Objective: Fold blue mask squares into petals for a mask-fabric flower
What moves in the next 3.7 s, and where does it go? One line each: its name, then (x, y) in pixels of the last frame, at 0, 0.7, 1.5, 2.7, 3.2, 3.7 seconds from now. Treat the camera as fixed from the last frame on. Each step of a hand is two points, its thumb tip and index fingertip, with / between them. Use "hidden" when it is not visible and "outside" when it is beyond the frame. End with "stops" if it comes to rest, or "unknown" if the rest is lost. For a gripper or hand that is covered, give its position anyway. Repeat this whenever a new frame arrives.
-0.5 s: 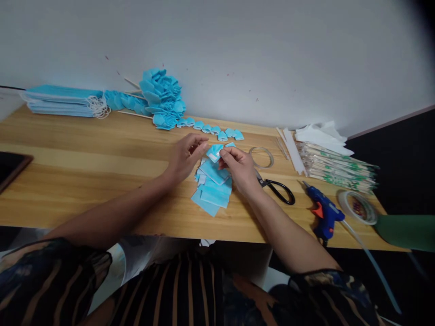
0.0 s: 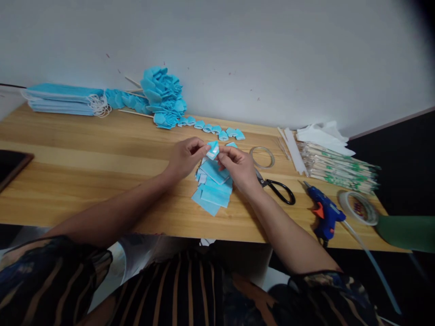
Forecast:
folded blue mask petal: (213, 150) (197, 141) (202, 138) stops
left hand: (208, 146)/(201, 154) (190, 137)/(195, 136) (198, 147)/(208, 144) (196, 143)/(203, 143) (199, 147)/(207, 145) (206, 153)/(214, 151)
right hand: (217, 152)/(215, 153) (238, 139)/(233, 133) (246, 145)/(240, 139) (241, 144)/(237, 138) (227, 165)/(221, 160) (220, 176)/(216, 177)

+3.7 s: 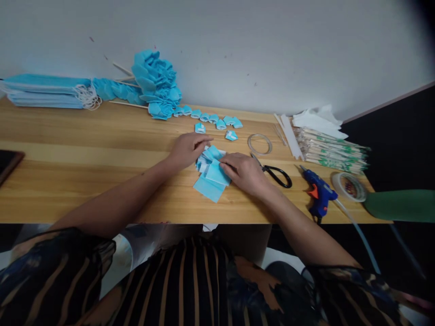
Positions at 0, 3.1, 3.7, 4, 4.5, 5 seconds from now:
blue and white mask square: (215, 156) (240, 136) (221, 141) (213, 124) (204, 126) (210, 161)
right hand: (221, 164)/(216, 166) (248, 125)/(247, 135) (220, 125)/(219, 133) (248, 105)/(231, 116) (275, 175)/(269, 170) (266, 152)/(263, 154)

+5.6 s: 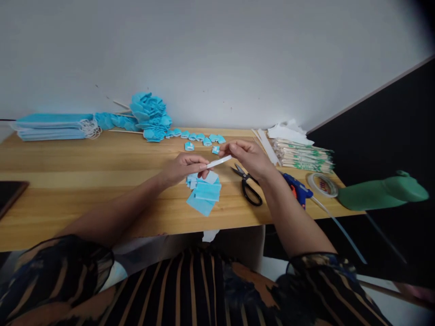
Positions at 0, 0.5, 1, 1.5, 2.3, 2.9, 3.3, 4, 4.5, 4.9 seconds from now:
thin white tape roll: (219, 162) (207, 154) (209, 155) (209, 156) (210, 156) (209, 153) (210, 159) (205, 149) (206, 144) (213, 157)
left hand: (209, 167)/(207, 175) (207, 165)/(204, 169) (206, 163)/(208, 166) (204, 162)/(200, 170) (204, 161)/(204, 167) (204, 162)/(204, 165) (203, 163)/(203, 169) (203, 152)/(205, 153) (204, 154)/(206, 158) (209, 164)/(212, 166)
right hand: (227, 146)/(221, 154) (221, 146)/(212, 147) (214, 152)/(210, 138) (219, 149)/(215, 150) (219, 151)/(216, 151) (220, 147)/(215, 146) (217, 156)/(219, 157) (206, 163)/(206, 164) (226, 147)/(220, 152) (221, 148)/(217, 154)

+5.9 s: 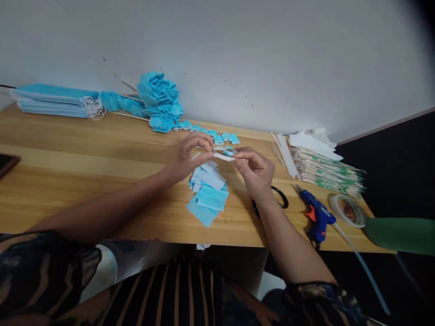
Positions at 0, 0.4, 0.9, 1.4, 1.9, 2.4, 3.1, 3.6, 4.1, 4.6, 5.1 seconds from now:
black scissors: (269, 195) (269, 195) (269, 195) (269, 195) (263, 197) (248, 202) (214, 176) (207, 178) (211, 183) hidden (229, 207)
thin white tape roll: (224, 154) (227, 150) (226, 151) (224, 146) (221, 143) (223, 148) (229, 158) (227, 156) (232, 154) (224, 142) (229, 146)
left hand: (217, 155)/(210, 155) (212, 153)/(212, 158) (217, 162)/(211, 167) (207, 139)/(203, 146) (199, 136)/(200, 140) (202, 138)/(202, 142) (208, 141)/(206, 146) (208, 139)/(210, 146) (210, 149)/(206, 149) (218, 154)/(209, 147) (219, 159)/(212, 157)
right hand: (233, 159)/(230, 161) (228, 161)/(225, 161) (228, 158)/(223, 160) (261, 177)/(258, 169) (262, 199)/(262, 189) (248, 184)/(225, 179) (219, 158)/(207, 164) (219, 153)/(204, 157) (221, 156)/(213, 170) (217, 163)/(219, 187) (228, 177)/(206, 177)

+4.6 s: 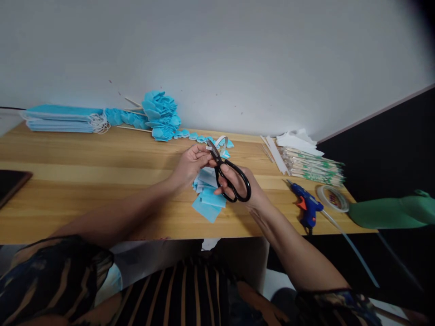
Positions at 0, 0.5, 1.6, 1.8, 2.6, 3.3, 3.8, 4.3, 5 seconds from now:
black scissors: (226, 171) (234, 181) (258, 181) (263, 180) (264, 189) (273, 189) stops
thin white tape roll: (222, 146) (226, 149) (221, 152) (220, 153) (226, 157) (222, 158) (222, 162) (225, 164) (224, 164)
left hand: (217, 156)/(209, 152) (219, 161)/(212, 160) (217, 151)/(209, 160) (214, 148)/(206, 159) (221, 165)/(224, 157) (222, 169)/(220, 170) stops
right hand: (218, 162)/(221, 183) (228, 173)/(209, 177) (261, 177)/(233, 175) (271, 174)/(241, 174) (256, 183)/(256, 191) (262, 167)/(256, 165) (233, 175)/(232, 180) (230, 176)/(235, 180) (236, 175)/(235, 177)

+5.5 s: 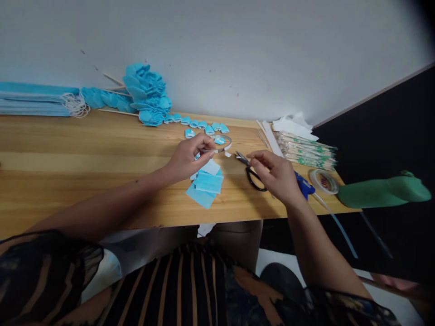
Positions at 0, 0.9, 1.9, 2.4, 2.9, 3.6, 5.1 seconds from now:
black scissors: (251, 170) (250, 183) (237, 167) (237, 168) (252, 169) (256, 176) (256, 176)
thin white tape roll: (217, 144) (219, 144) (214, 148) (215, 148) (215, 141) (268, 163) (306, 142)
left hand: (212, 153)/(211, 152) (219, 153)/(217, 145) (219, 155)/(209, 150) (219, 155)/(209, 150) (215, 147)/(203, 142) (217, 151)/(215, 138) (212, 152)/(212, 150)
right hand: (250, 161)/(245, 160) (241, 188)/(238, 169) (236, 169)/(231, 153) (237, 169)/(231, 155) (251, 173)/(246, 159) (271, 182)/(254, 182) (317, 150)/(310, 142)

